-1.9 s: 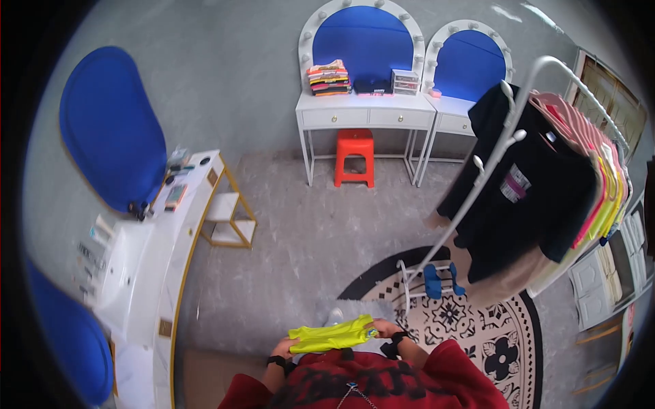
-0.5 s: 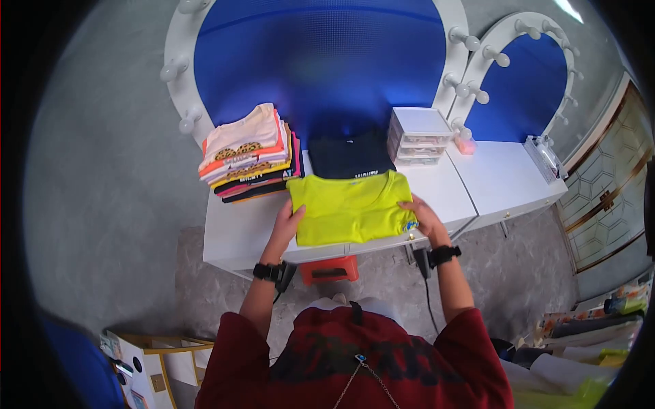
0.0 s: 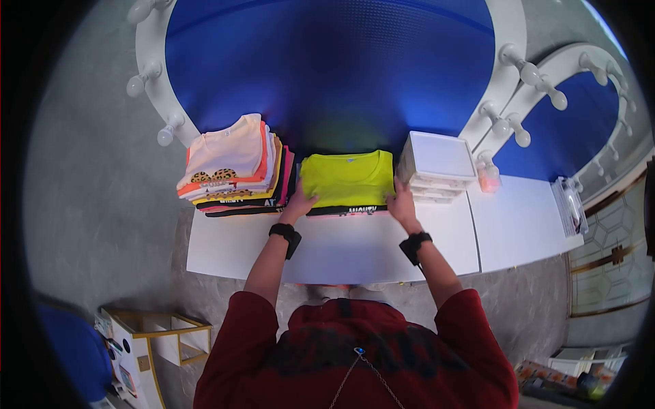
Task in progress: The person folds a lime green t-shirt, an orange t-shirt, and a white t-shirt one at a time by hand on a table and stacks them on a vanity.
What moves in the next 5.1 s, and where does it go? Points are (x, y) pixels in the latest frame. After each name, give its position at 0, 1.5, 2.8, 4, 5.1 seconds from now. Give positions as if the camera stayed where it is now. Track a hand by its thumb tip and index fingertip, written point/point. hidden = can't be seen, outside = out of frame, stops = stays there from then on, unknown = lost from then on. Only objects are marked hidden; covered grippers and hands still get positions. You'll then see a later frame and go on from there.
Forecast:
left hand: (315, 193)/(300, 173) outside outside unknown
right hand: (389, 195)/(394, 176) (254, 396)/(255, 392) outside unknown

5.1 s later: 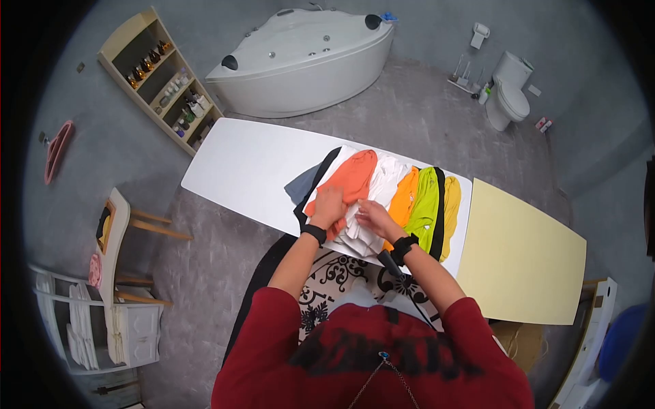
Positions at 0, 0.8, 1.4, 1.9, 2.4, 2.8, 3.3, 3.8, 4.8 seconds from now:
coral orange t-shirt: (347, 181) (465, 273) (503, 291) (517, 278) (506, 272) (497, 296) (506, 307) (516, 277) (510, 243)
left hand: (341, 204)/(340, 192) (452, 287)/(454, 270) (514, 275)/(512, 275) (543, 243)/(538, 241) (551, 258)/(542, 253) (484, 294)/(481, 289) (499, 287)/(499, 289) (501, 240)/(499, 233) (495, 203)/(494, 192)
right hand: (359, 200)/(358, 203) (487, 269)/(485, 256) (526, 284)/(523, 282) (535, 284)/(542, 273) (511, 276)/(510, 269) (521, 310)/(516, 304) (545, 315)/(544, 313) (561, 272)/(563, 269) (549, 224)/(553, 218)

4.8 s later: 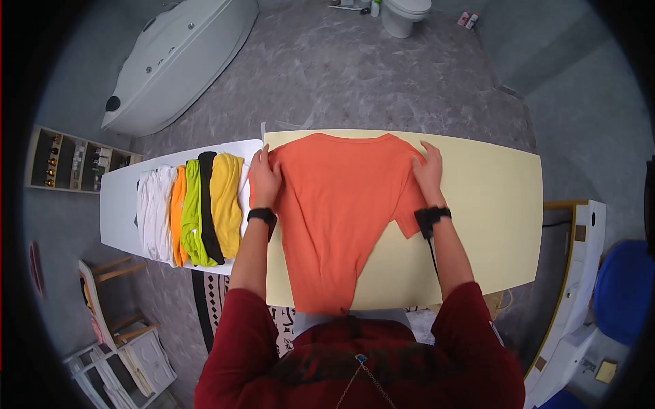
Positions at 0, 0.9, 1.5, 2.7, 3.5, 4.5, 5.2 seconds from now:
coral orange t-shirt: (340, 204) (343, 206) (347, 213) (367, 215) (372, 223) (365, 233) (366, 243)
left hand: (278, 163)/(270, 148) (292, 248)/(289, 250) (296, 268)/(299, 264) unknown
right hand: (417, 154)/(424, 142) (422, 200)/(426, 186) (400, 212)/(403, 216) (445, 221)/(440, 217) (441, 262)/(437, 248) (431, 299)/(436, 291) (444, 293)/(448, 292)

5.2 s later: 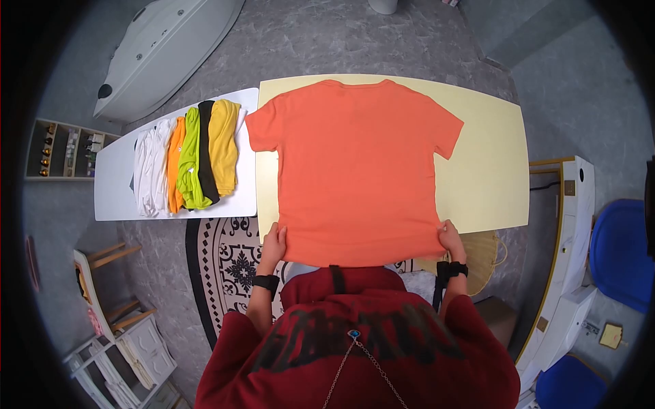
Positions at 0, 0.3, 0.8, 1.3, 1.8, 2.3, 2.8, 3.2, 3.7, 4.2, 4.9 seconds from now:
coral orange t-shirt: (357, 171) (358, 169) (357, 164) (357, 163) (356, 153) (352, 149) (358, 142) (371, 139) (369, 141) (367, 147) (368, 157)
left hand: (285, 227)/(279, 232) (285, 230)/(279, 236) (284, 229)/(279, 233) (307, 225)/(304, 190) (305, 210)/(307, 165) (266, 131)/(265, 139) (277, 97)/(277, 97) (350, 114)/(340, 92) (317, 208)/(311, 197) (341, 233)/(332, 225) (346, 263)/(343, 251)
right hand: (439, 225)/(442, 226) (437, 228)/(440, 227) (442, 221)/(444, 221) (403, 214)/(409, 175) (401, 196)/(404, 146) (380, 167)/(393, 129) (343, 119)/(351, 110) (338, 94)/(343, 94) (349, 100)/(352, 96) (343, 101)/(356, 89) (355, 103)/(358, 90)

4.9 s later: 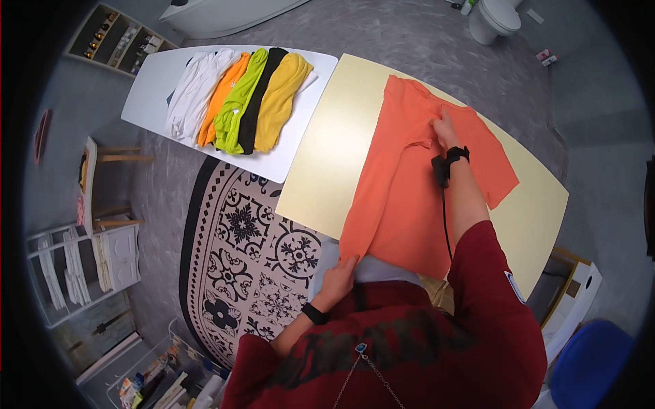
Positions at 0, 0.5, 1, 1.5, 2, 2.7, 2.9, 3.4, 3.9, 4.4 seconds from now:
coral orange t-shirt: (420, 179) (415, 185) (418, 186) (430, 185) (435, 183) (427, 171) (419, 170) stops
left hand: (351, 271)/(354, 259) (341, 251)/(333, 236) (337, 266)/(325, 269) (339, 265)/(334, 260) (417, 173)/(422, 140) (408, 184)/(425, 154) unknown
right hand: (429, 119)/(436, 107) (406, 131)/(415, 108) unknown

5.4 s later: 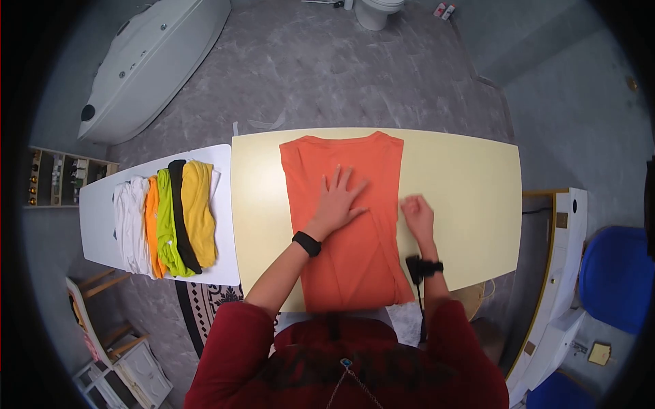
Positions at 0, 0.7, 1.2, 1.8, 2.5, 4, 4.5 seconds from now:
coral orange t-shirt: (347, 220) (345, 228) (353, 241) (353, 242) (355, 246) (353, 254) (354, 274)
left hand: (363, 205)/(361, 176) (369, 229)/(361, 208) (398, 279)/(394, 274) (393, 301)/(387, 291) (394, 320)/(395, 320) (332, 327)/(329, 315) (326, 350)/(318, 336)
right hand: (399, 203)/(406, 203) (397, 301)/(404, 298) (384, 319)/(384, 312) (395, 325)/(402, 320) (403, 317)/(400, 316) (389, 318)/(384, 312) (398, 339)/(395, 327)

